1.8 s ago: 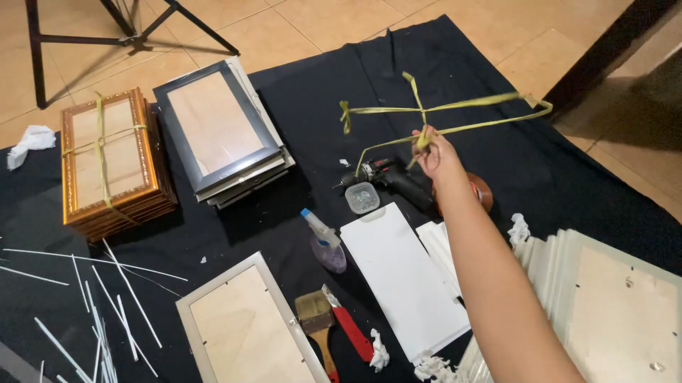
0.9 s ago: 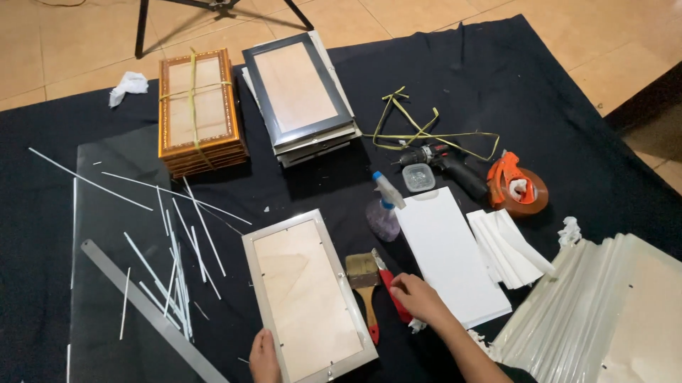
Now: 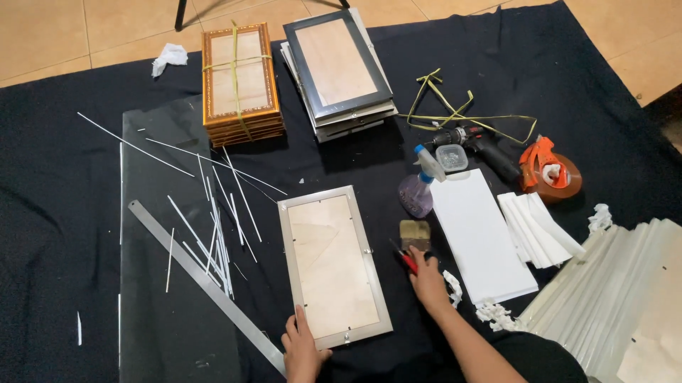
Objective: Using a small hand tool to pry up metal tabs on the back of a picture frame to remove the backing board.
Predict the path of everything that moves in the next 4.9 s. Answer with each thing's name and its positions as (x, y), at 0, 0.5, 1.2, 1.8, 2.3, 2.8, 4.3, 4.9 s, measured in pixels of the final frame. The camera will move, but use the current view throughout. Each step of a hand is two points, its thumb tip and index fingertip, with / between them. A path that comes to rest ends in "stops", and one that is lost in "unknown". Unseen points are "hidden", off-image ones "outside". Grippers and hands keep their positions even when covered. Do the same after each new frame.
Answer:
red utility knife: (410, 264) (393, 288) (398, 282) (425, 264) (437, 279) (423, 294) (364, 217) (359, 213)
silver-beige picture frame with wooden backing: (334, 267) (337, 266) (337, 256) (292, 277) (329, 295) (335, 259) stops
left hand: (331, 351)/(296, 306) (302, 326)/(303, 304) (284, 325)/(299, 308) (277, 340)/(261, 332) (235, 281)/(261, 283) (293, 258)/(285, 245) (351, 348)/(327, 295) (349, 348)/(328, 296)
right hand: (410, 274)/(411, 247) (387, 293)/(387, 291) (383, 274)/(381, 272) (408, 252)/(409, 256) (414, 261)/(412, 266) (404, 276)/(400, 274) (359, 216)/(362, 203) (356, 215)/(359, 199)

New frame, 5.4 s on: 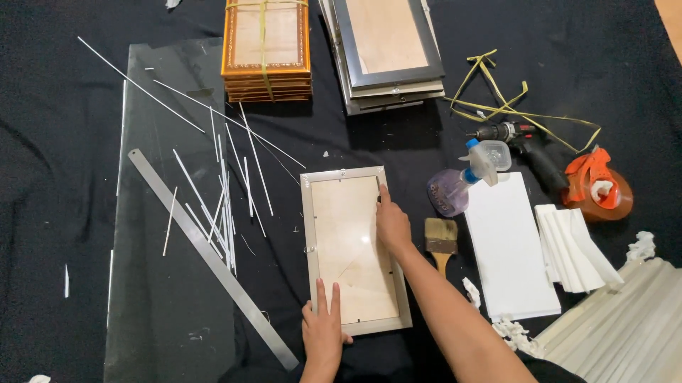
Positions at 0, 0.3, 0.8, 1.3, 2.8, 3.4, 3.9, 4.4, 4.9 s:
red utility knife: (382, 201) (381, 200) (381, 201) (380, 201) (381, 202) (377, 200) (380, 211) (384, 221) (387, 229)
right hand: (379, 204)/(384, 186) (378, 204)/(384, 185) (378, 205)/(384, 185) (379, 206)/(384, 184) (380, 204)/(383, 187) (382, 211)/(379, 182) (383, 220)/(383, 194) (390, 236)/(387, 205) (390, 242)/(390, 215)

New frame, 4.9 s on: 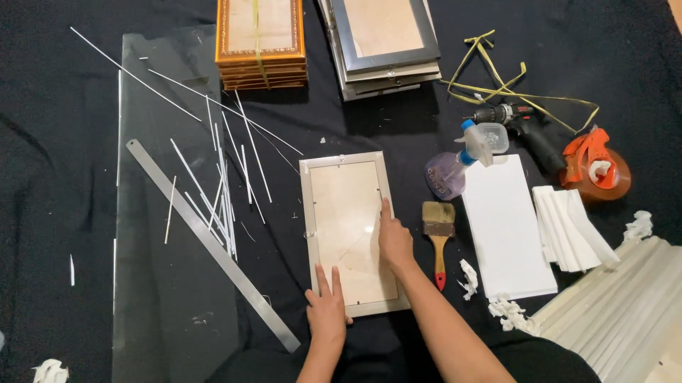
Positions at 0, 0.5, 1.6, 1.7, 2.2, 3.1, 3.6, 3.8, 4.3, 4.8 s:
red utility knife: (384, 214) (391, 237) (385, 213) (383, 214) (389, 222) (388, 224) (391, 244) (391, 252) (394, 265) (398, 280)
left hand: (348, 321)/(334, 269) (347, 320)/(336, 267) (350, 320)/(336, 267) (350, 320)/(335, 268) (349, 320)/(337, 267) (370, 315)/(375, 276) stops
right hand: (387, 227)/(387, 199) (394, 251)/(393, 220) (382, 222)/(387, 198) (386, 225)/(387, 198) (391, 233)/(392, 206) (391, 236)/(391, 208) (394, 260)/(394, 230) (394, 266)/(395, 236) (398, 281)/(397, 250) (399, 291)/(399, 262)

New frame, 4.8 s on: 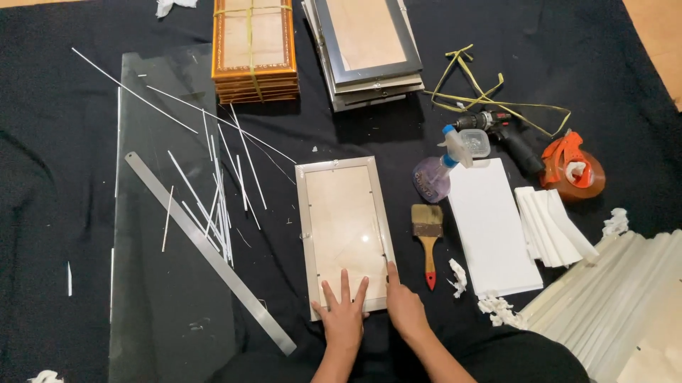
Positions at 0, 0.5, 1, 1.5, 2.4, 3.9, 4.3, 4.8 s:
red utility knife: (390, 279) (380, 203) (371, 188) (370, 189) (389, 221) (393, 277) (393, 283) (397, 294)
right hand: (392, 288)/(390, 262) (376, 206)/(381, 191) (369, 187)/(373, 177) (370, 190)/(372, 177) (387, 223)/(391, 209) (392, 286)/(395, 263) (399, 301)/(395, 266) (403, 310)/(396, 278)

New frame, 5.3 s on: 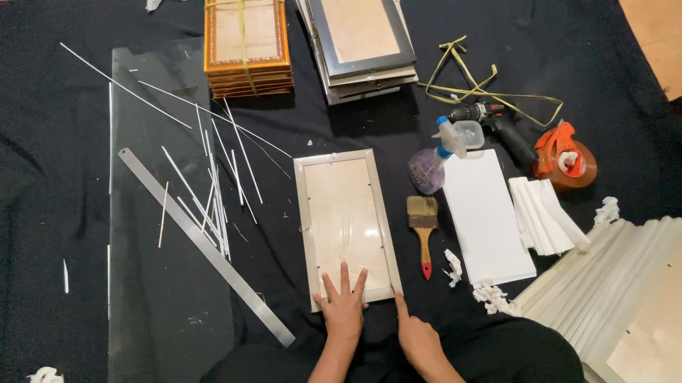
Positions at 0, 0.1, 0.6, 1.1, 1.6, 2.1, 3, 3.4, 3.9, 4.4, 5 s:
red utility knife: (400, 306) (401, 309) (392, 293) (375, 291) (369, 295) (367, 296) (391, 289) (410, 286) (419, 286) (434, 283) (409, 259)
left hand: (365, 306)/(366, 270) (365, 306)/(365, 270) (307, 284)/(304, 277) (323, 287)/(304, 286) (323, 288)/(304, 288) (322, 288)/(305, 288) (322, 285)/(306, 287) (322, 286)/(307, 287) (321, 286)/(307, 287) (321, 287)/(307, 288) (321, 290)/(307, 277)
right hand: (406, 327)/(398, 293) (408, 328)/(398, 293) (375, 304)/(362, 292) (358, 301)/(345, 290) (353, 303)/(341, 293) (357, 304)/(340, 295) (380, 296)/(362, 289) (397, 292)/(380, 286) (412, 289)/(391, 284) (419, 293)/(404, 282) (409, 268)/(397, 256)

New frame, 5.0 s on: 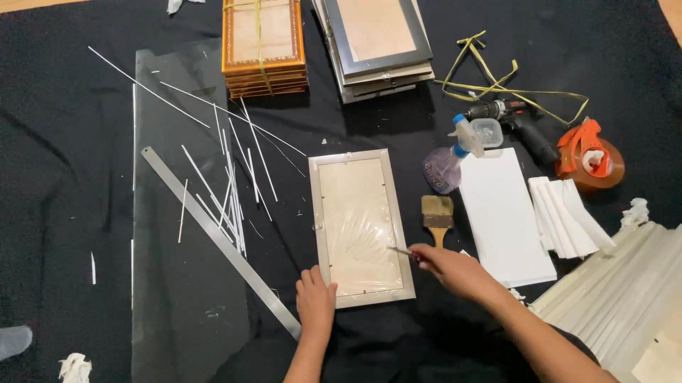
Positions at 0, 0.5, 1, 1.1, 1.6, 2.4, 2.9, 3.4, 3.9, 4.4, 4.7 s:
red utility knife: (424, 256) (341, 201) (327, 194) (325, 193) (323, 194) (323, 194) (326, 203) (325, 193) (324, 205) (325, 229) (327, 240)
left hand: (335, 285)/(321, 272) (375, 305)/(379, 269) (373, 300)/(377, 266) (371, 299)/(377, 266) (371, 298)/(378, 269) (375, 294)/(379, 269) (372, 297)/(377, 266) (373, 294)/(380, 266) (373, 293)/(377, 265) (372, 292)/(375, 267) (382, 313)/(380, 288)
right hand: (424, 265)/(412, 253) (335, 194)/(338, 183) (321, 187)/(325, 176) (320, 186)/(323, 175) (319, 186)/(321, 178) (317, 186)/(319, 179) (321, 200)/(326, 190) (318, 185)/(321, 177) (317, 197)/(320, 191) (319, 222)/(322, 217) (324, 234)/(328, 225)

